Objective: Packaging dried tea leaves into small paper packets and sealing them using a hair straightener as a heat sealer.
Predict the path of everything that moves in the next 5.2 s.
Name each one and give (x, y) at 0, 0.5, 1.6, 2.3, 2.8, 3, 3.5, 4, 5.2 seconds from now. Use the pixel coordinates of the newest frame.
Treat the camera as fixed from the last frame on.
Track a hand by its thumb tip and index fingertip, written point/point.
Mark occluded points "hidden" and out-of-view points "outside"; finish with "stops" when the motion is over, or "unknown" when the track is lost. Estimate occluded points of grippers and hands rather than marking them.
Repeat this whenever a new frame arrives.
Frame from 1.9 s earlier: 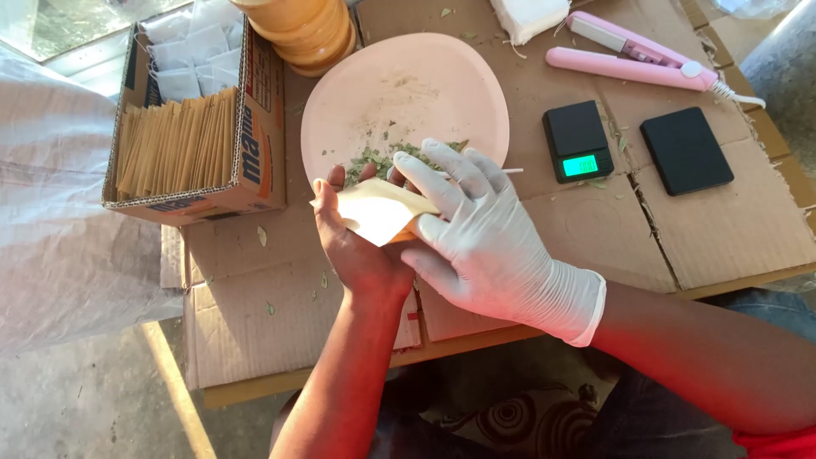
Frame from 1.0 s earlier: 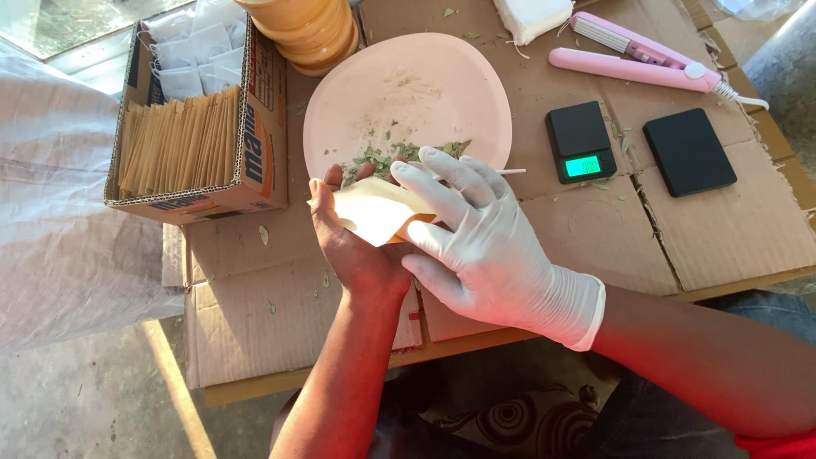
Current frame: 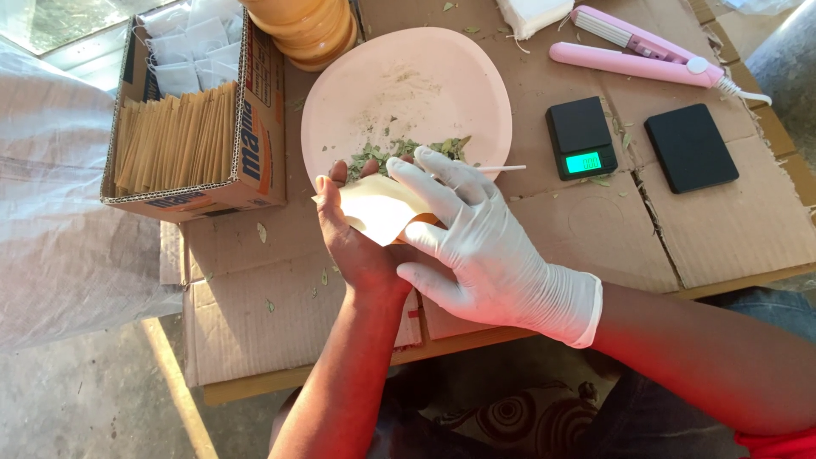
brown paper packet: (380, 209) (373, 206) (408, 162) (440, 215) (437, 200) (435, 198) (435, 195) (437, 196) (504, 203)
left hand: (326, 181)/(343, 169) (309, 179)/(333, 171) (384, 183)/(340, 139) (425, 201)/(425, 209) (416, 186)/(423, 183) (414, 183)/(420, 176) (411, 182)/(415, 188) (409, 179)/(417, 185) (476, 185)/(482, 201)
right hand: (400, 265)/(405, 234) (417, 237)/(411, 216) (458, 160)/(459, 90) (465, 170)/(443, 129) (461, 175)/(449, 116) (461, 177)/(447, 115) (459, 173)/(453, 113) (460, 170)/(456, 113) (622, 79)/(648, 62)

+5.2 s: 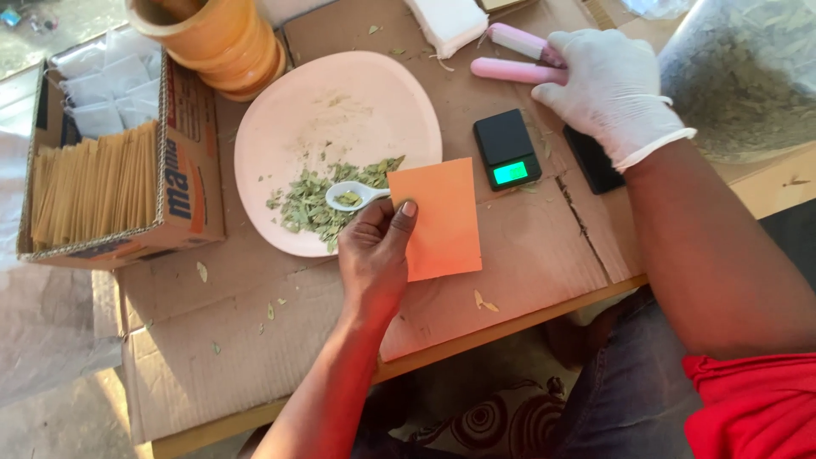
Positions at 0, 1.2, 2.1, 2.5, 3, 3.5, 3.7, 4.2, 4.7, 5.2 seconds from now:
brown paper packet: (437, 219) (423, 220) (403, 223) stops
pink hair straightener: (558, 64) (468, 175) (441, 185) (438, 190) stops
left hand: (408, 205)/(416, 219) (395, 208)/(402, 208) (372, 215)/(378, 215) stops
right hand: (541, 89)/(561, 72) (467, 200)/(424, 149) (451, 203)/(418, 160) (449, 209)/(420, 162) (445, 206)/(416, 164) (447, 206)/(417, 161) (447, 206)/(415, 164) stops

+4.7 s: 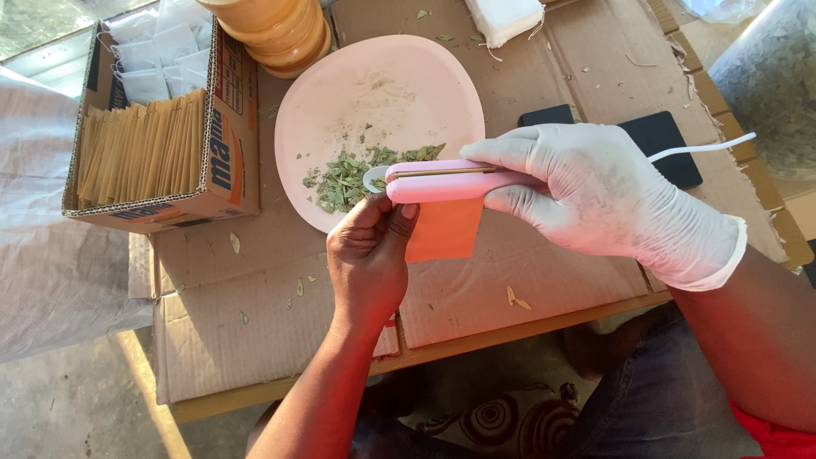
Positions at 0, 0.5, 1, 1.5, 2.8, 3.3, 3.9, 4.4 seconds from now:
brown paper packet: (441, 215) (442, 216) (442, 216) (441, 217) (442, 212) (435, 218) (428, 224) (422, 223)
pink hair straightener: (487, 180) (488, 180) (488, 179) (489, 180) (490, 178) (485, 185) (489, 197) (485, 197)
left hand: (411, 204)/(418, 196) (411, 204)/(419, 197) (413, 206)/(418, 196) (411, 206)/(418, 196) (412, 208)/(410, 180) (414, 213)/(402, 180) (425, 227)/(407, 196) (421, 220)/(406, 192)
right hand: (492, 195)/(464, 155) (492, 197)/(463, 155) (493, 196)/(464, 154) (491, 194)/(466, 154) (492, 190)/(468, 157) (489, 200)/(465, 164) (457, 224)/(451, 168) (452, 210)/(455, 178)

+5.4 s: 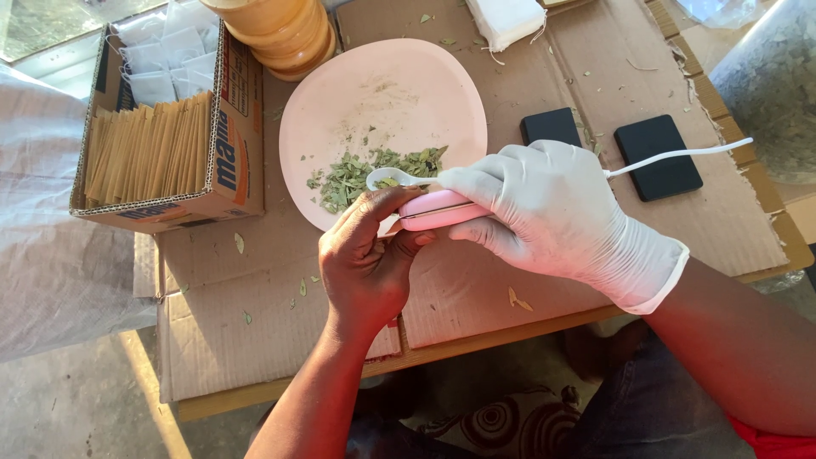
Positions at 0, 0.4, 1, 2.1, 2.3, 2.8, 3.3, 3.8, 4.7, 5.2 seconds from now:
pink hair straightener: (490, 201) (492, 198) (497, 191) stops
left hand: (430, 226)/(415, 195) (433, 225)/(418, 187) (423, 212)/(424, 203) stops
right hand: (449, 221)/(443, 176) (446, 216)/(459, 175) (448, 212)/(457, 172) (451, 205)/(457, 170) stops

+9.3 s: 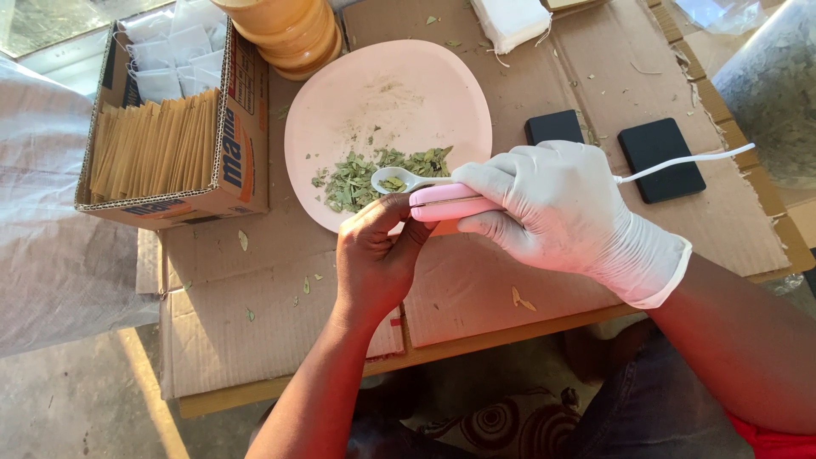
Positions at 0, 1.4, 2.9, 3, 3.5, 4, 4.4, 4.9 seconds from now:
brown paper packet: (444, 223) (444, 224) (421, 208) (422, 208) (418, 194) (413, 189) (424, 218) (425, 215)
pink hair straightener: (501, 195) (501, 195) (640, 81) stops
left hand: (432, 211)/(437, 201) (431, 212)/(435, 201) (395, 192)/(402, 192) (394, 193)/(400, 192) (390, 186)/(392, 171) (385, 182)/(382, 175) (385, 185)/(371, 164) (376, 199)/(380, 170)
right hand: (453, 214)/(461, 176) (453, 215)/(463, 179) (589, 84)/(628, 61) (583, 76)/(629, 60) (505, 130)/(494, 116) (444, 193)/(438, 185) (448, 203)/(433, 195) (460, 187)/(443, 172)

